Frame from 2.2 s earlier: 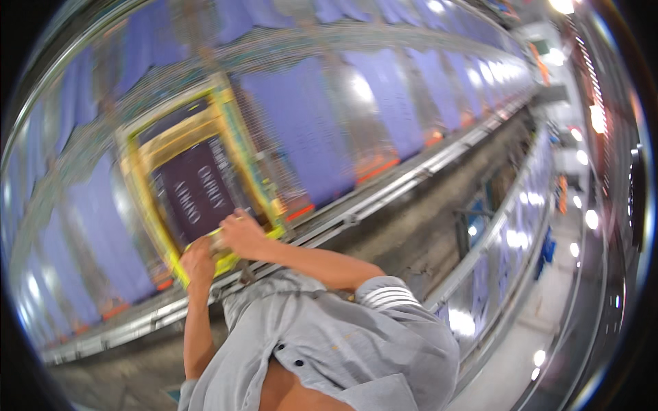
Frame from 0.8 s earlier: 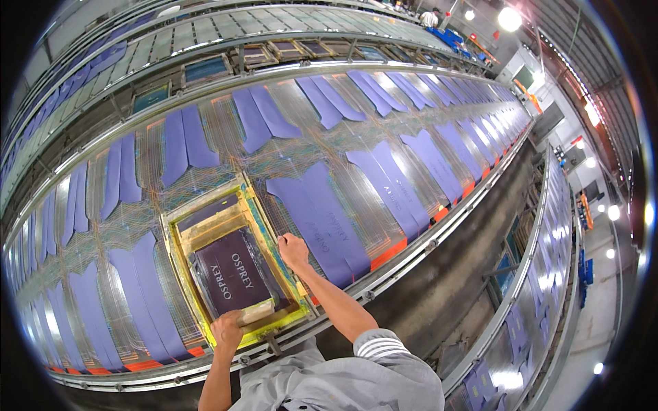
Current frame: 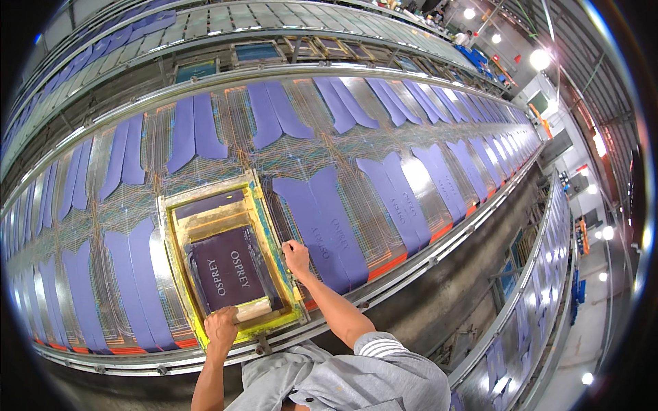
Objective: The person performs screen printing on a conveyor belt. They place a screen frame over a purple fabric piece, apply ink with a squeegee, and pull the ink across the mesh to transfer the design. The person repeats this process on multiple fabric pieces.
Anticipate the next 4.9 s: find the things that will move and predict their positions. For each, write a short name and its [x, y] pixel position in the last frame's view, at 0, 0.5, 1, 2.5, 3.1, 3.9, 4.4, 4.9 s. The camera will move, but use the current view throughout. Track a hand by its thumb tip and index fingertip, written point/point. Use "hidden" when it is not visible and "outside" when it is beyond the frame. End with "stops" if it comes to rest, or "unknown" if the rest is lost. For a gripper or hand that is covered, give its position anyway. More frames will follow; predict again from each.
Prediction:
yellow-edged screen printing frame: [226, 262] [231, 261] [230, 267] [226, 269] [161, 283] [153, 290] [135, 292] [135, 292]
wooden squeegee: [244, 311] [237, 300] [222, 235] [250, 316] [177, 328] [160, 318] [146, 258] [163, 330]
left hand: [230, 319]/[235, 311] [228, 309]/[231, 303] [213, 241]/[214, 241] [239, 324]/[241, 314] [163, 331]/[168, 322] [152, 323]/[154, 318] [137, 261]/[141, 258] [154, 331]/[156, 329]
right hand: [283, 244]/[285, 247] [286, 244]/[287, 247] [238, 240]/[236, 236] [276, 256]/[284, 242] [217, 263]/[222, 267] [203, 267]/[209, 270] [157, 260]/[153, 252] [175, 328]/[172, 326]

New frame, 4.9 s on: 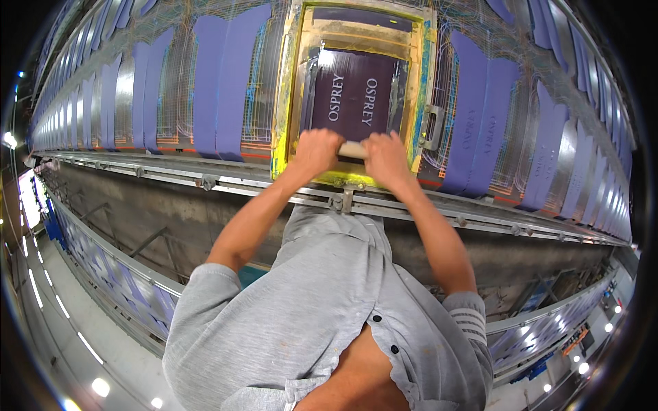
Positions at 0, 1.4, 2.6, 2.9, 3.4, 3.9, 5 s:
yellow-edged screen printing frame: [355, 92] [340, 89] [231, 86] [231, 86] [231, 86] [231, 86] [157, 95]
wooden squeegee: [351, 150] [331, 153] [234, 58] [236, 78] [234, 92] [230, 121] [151, 145]
left hand: [333, 147]/[336, 146] [312, 157]/[321, 144] [222, 60]/[226, 57] [220, 84]/[229, 75] [216, 96]/[229, 87] [216, 124]/[220, 117] [141, 149]/[147, 138]
right hand: [372, 154]/[368, 150] [432, 96]/[427, 104] [238, 65]/[250, 53] [253, 80]/[250, 77] [251, 91]/[250, 91] [247, 124]/[244, 118] [198, 86]/[204, 89]

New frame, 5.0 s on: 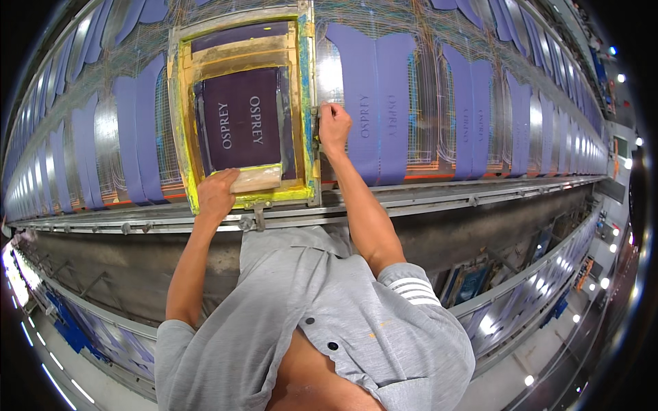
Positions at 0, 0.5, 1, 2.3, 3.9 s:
wooden squeegee: [247, 180] [242, 172] [250, 74] [251, 180] [147, 136]
left hand: [228, 188]/[238, 172] [228, 183]/[235, 164] [229, 82]/[239, 75] [235, 187]/[242, 172] [137, 149]/[140, 139]
right hand: [325, 104]/[323, 108] [324, 102]/[328, 102] [270, 75]/[269, 73] [264, 190]/[262, 171] [168, 109]/[178, 101]

